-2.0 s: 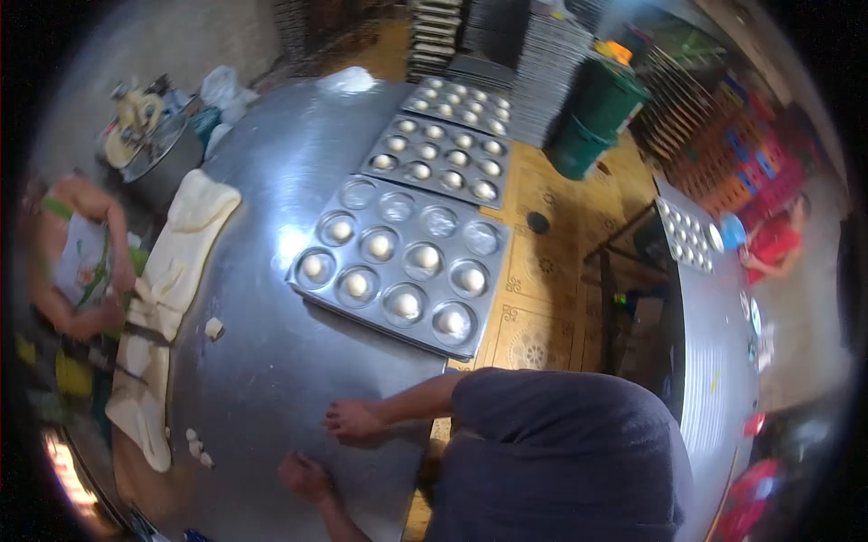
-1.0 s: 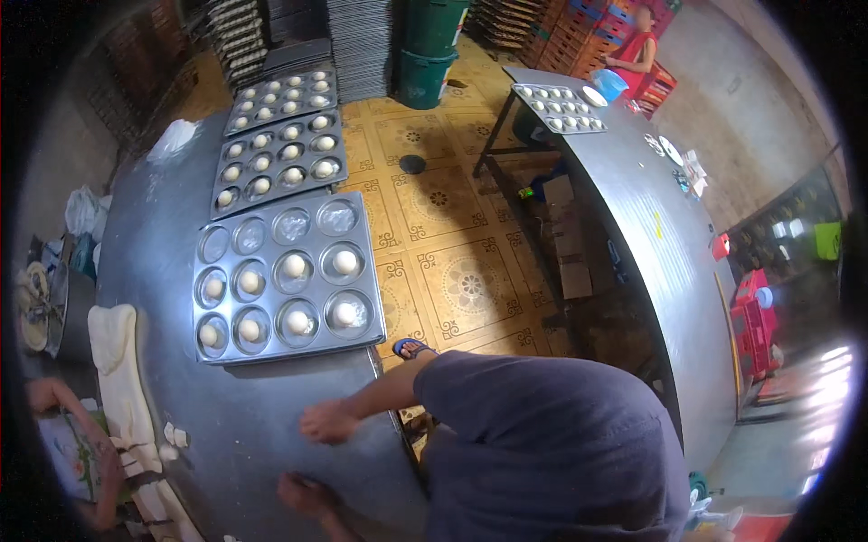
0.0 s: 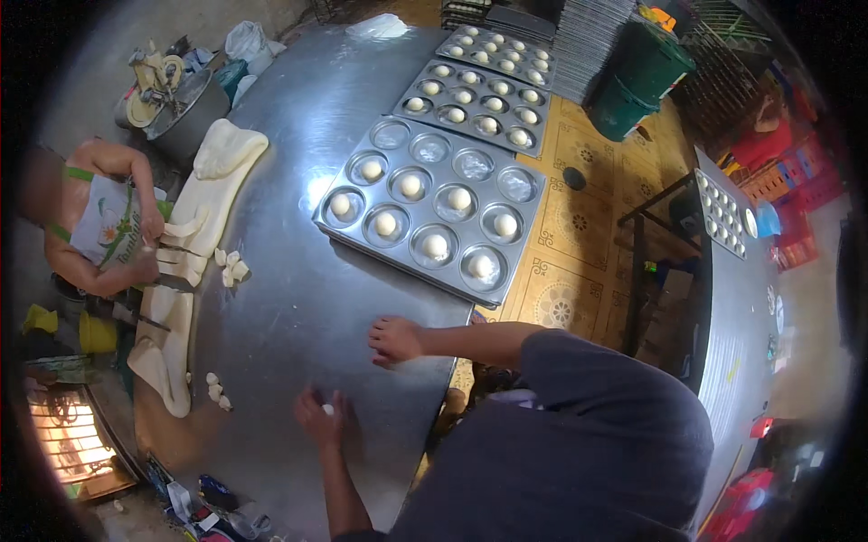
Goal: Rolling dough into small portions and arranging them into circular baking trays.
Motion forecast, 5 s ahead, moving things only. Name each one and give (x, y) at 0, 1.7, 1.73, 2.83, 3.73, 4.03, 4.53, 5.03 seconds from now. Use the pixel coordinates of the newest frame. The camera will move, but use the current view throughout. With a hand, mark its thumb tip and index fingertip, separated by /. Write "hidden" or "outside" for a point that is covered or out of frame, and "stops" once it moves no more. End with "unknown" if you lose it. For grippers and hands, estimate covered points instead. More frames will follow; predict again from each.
small dough ball: (327, 409) (394, 135) stops
small dough ball: (391, 341) (435, 150) stops
small dough ball: hidden (363, 435) (379, 432) (324, 460) (377, 435) (355, 389) (366, 464) (393, 417)
small dough ball: (217, 393) (217, 393) (217, 393) (394, 309) (385, 342) (364, 375) (404, 331) (403, 375)
left hand: (337, 396)/(318, 392) (348, 432)/(374, 436) (364, 434)/(389, 437) (321, 436)/(315, 436) (362, 417)/(360, 421) (341, 366)/(338, 365) (346, 454)/(344, 456) (376, 400)/(374, 400)
right hand: (382, 362)/(383, 350) (277, 356)/(272, 340) (262, 363)/(256, 346) (382, 311)/(391, 301) (378, 349)/(382, 345) (353, 364)/(354, 374) (389, 327)/(393, 317) (387, 370)/(404, 369)

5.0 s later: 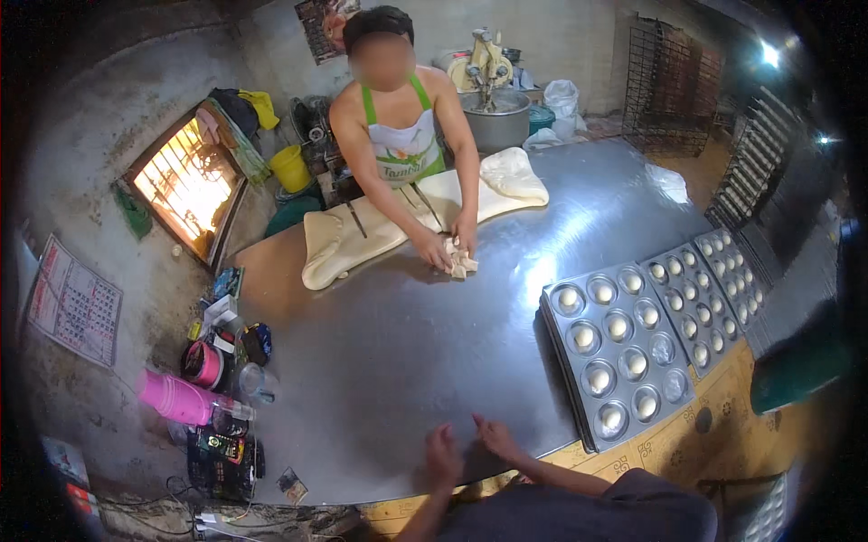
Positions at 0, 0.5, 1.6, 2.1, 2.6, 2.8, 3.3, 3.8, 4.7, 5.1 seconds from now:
metal baking tray with twelve round cups: (620, 348) (620, 348) (620, 348) (620, 348) (620, 348) (620, 348) (620, 348) (620, 348) (623, 346) (650, 353)
small dough ball: (632, 282) (632, 282) (632, 282) (632, 282) (632, 282) (632, 282) (632, 282) (632, 282) (632, 282) (653, 284)
small dough ball: (648, 316) (648, 316) (648, 316) (648, 316) (648, 316) (648, 316) (648, 316) (648, 316) (648, 316) (671, 309)
small dough ball: (445, 451) (378, 468) (411, 454) (420, 446) (409, 432) (384, 453) (403, 433) (583, 365) (660, 337) (679, 332)
small dough ball: (488, 434) (534, 410) (503, 421) (492, 428) (480, 422) (520, 416) (498, 417) (674, 393) (671, 374) (694, 369)
left hand: (450, 430)/(446, 429) (388, 443)/(383, 443) (419, 438)/(412, 435) (429, 433)/(425, 433) (424, 423)/(418, 419) (395, 439)/(394, 435) (415, 433)/(405, 418) (581, 376)/(581, 358) (514, 381)/(511, 377) (501, 366)/(504, 360)
right hand: (476, 421)/(483, 433) (513, 401)/(519, 402) (489, 421)/(493, 414) (483, 426)/(484, 417) (470, 430)/(471, 421) (496, 427)/(497, 417) (483, 422)/(487, 414) (662, 386)/(677, 377) (639, 423)/(639, 420) (660, 405)/(663, 401)

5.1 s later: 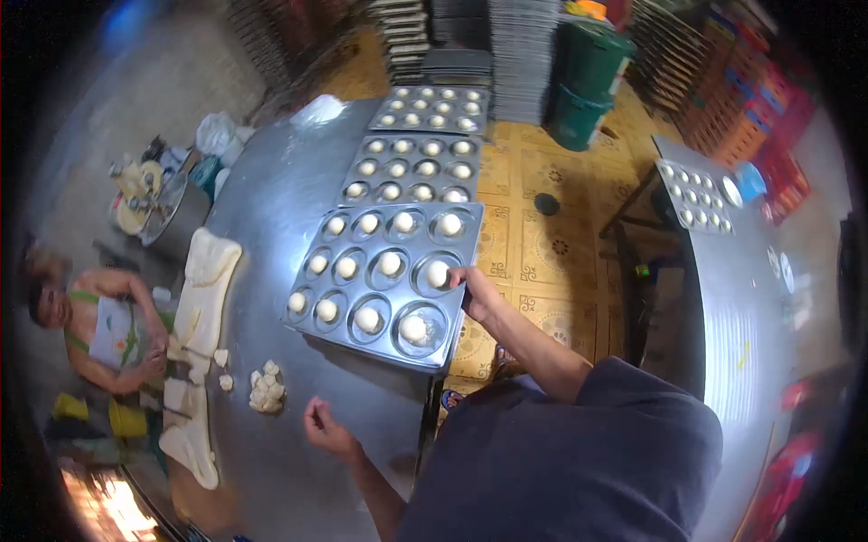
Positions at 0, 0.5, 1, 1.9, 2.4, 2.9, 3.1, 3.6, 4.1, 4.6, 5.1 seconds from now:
metal baking tray with twelve round cups: (380, 280) (645, 232) (697, 310) (716, 255) (716, 255) (716, 255) (716, 255) (716, 255) hidden hidden hidden
small dough ball: (335, 225) (655, 162) (727, 296) (744, 296) (744, 296) hidden hidden hidden hidden hidden hidden
small dough ball: (368, 222) (669, 195) (721, 318) (733, 293) (733, 293) hidden hidden hidden hidden hidden hidden
small dough ball: (403, 221) (680, 231) (710, 344) (723, 286) (723, 286) hidden hidden hidden hidden hidden hidden
small dough ball: (450, 225) (692, 278) (698, 371) (710, 281) (710, 281) hidden hidden hidden hidden hidden hidden
small dough ball: hidden hidden hidden hidden hidden hidden hidden (275, 406) (401, 459) (346, 505) (361, 499)
small dough ball: hidden hidden hidden hidden hidden hidden hidden hidden (288, 379) (329, 388) (342, 393)
left hand: (322, 406)/(320, 400) (339, 318)/(341, 311) (402, 249)/(401, 245) (388, 353)/(382, 356) (387, 382)/(384, 382) (476, 317)/(461, 310) (527, 321)/(507, 299) (282, 400)/(272, 404) (377, 461)/(392, 459) (339, 485)/(337, 488) (354, 484)/(348, 486)
right hand: (456, 283)/(455, 278) (649, 317)/(650, 302) (664, 365)/(667, 360) (667, 239)/(661, 245) (693, 310)/(687, 303) (589, 282)/(577, 278) (491, 338)/(474, 348) (425, 425)/(410, 420) (290, 386)/(290, 370) (334, 389)/(331, 384) (347, 404)/(343, 402)

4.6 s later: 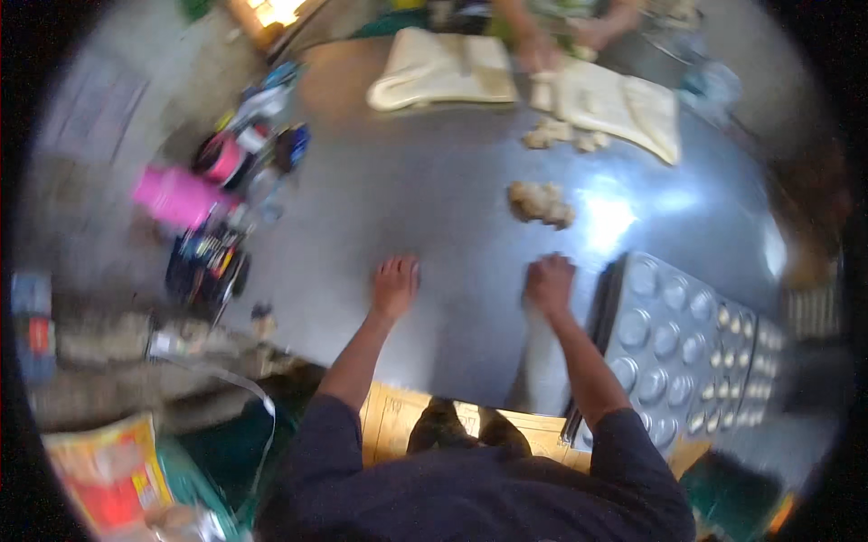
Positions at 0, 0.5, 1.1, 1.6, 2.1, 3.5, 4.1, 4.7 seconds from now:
small dough ball: (396, 280) (404, 298) (414, 369) (433, 368) (445, 359) (654, 272) (650, 288) (650, 288)
small dough ball: (549, 279) (544, 295) (531, 360) (520, 368) (504, 365) (678, 287) (678, 303) (678, 303)
small dough ball: hidden hidden hidden hidden hidden hidden (562, 263) (389, 328)
left hand: (424, 274)/(418, 268) (424, 290)/(420, 281) (436, 346)/(431, 335) (449, 347)/(446, 337) (464, 345)/(461, 334) (644, 287)/(647, 272) (556, 261)/(551, 257) (398, 318)/(391, 308)
right hand: (545, 280)/(550, 277) (526, 294)/(528, 289) (515, 350)/(522, 335) (505, 354)/(510, 342) (495, 355)/(495, 343) (666, 298)/(676, 289) (634, 302)/(637, 297) (586, 258)/(593, 254)

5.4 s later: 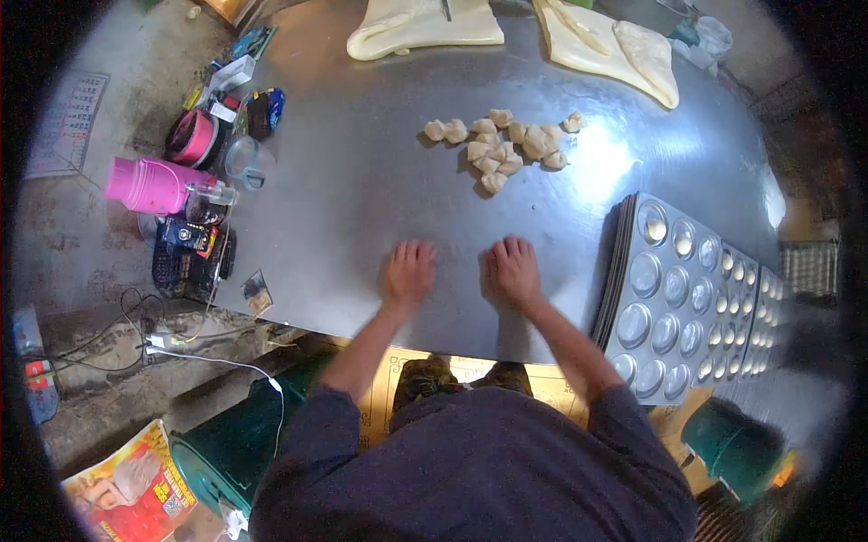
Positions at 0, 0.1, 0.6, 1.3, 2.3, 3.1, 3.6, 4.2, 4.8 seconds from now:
small dough ball: (411, 268) (389, 244) (400, 250) (437, 299) (574, 255) (646, 276) stops
small dough ball: (511, 267) (521, 245) (526, 253) (496, 301) (601, 284) (677, 286) stops
small dough ball: hidden hidden hidden hidden hidden hidden (443, 300) (399, 255) (407, 306)
small dough ball: hidden hidden hidden hidden hidden hidden (519, 196) (582, 275) (542, 271)
left hand: (423, 255)/(420, 246) (411, 239)/(409, 229) (427, 244)/(423, 235) (460, 289)/(464, 277) (562, 269)/(566, 245) (468, 293)/(441, 288) (466, 296)/(458, 289) (418, 244)/(410, 247) (425, 273)/(419, 271)
right hand: (500, 255)/(506, 251) (510, 238)/(515, 232) (509, 249)/(511, 241) (487, 295)/(485, 275) (589, 284)/(602, 268) (640, 273)/(643, 267) (527, 202)/(534, 204) (574, 251)/(581, 262) (531, 248)/(538, 256)

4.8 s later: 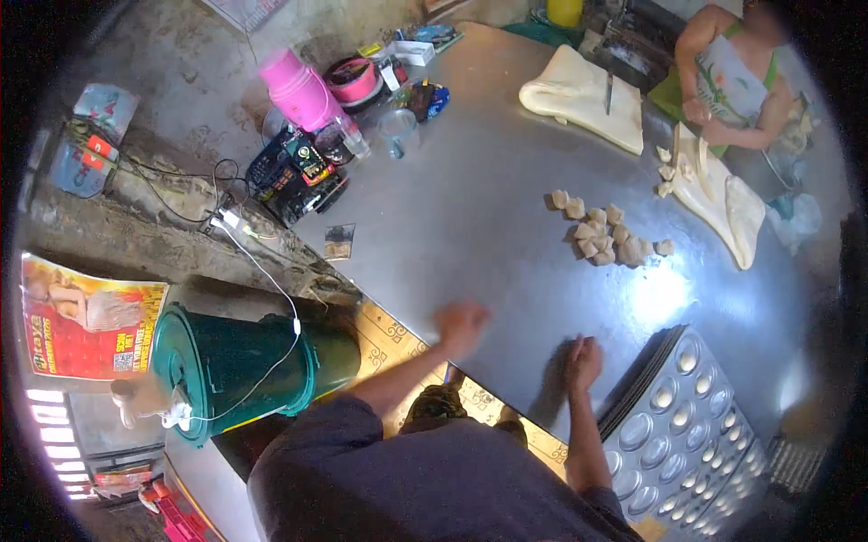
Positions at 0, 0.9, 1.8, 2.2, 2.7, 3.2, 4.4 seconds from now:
small dough ball: (462, 325) (444, 247) (483, 266) (506, 297) (495, 298) (491, 308) (634, 432)
small dough ball: (583, 358) (624, 337) (600, 330) (566, 340) (562, 343) (554, 354) (653, 453)
left hand: (493, 308)/(489, 304) (468, 247)/(467, 242) (504, 284)/(508, 273) (520, 303)/(527, 295) (516, 311)/(514, 306) (515, 319)/(520, 289) (635, 246)/(634, 227)
right hand: (586, 335)/(587, 344) (617, 327)/(622, 324) (587, 327)/(590, 319) (557, 337)/(564, 325) (550, 346)/(553, 332) (538, 348)/(548, 340) (645, 478)/(649, 477)

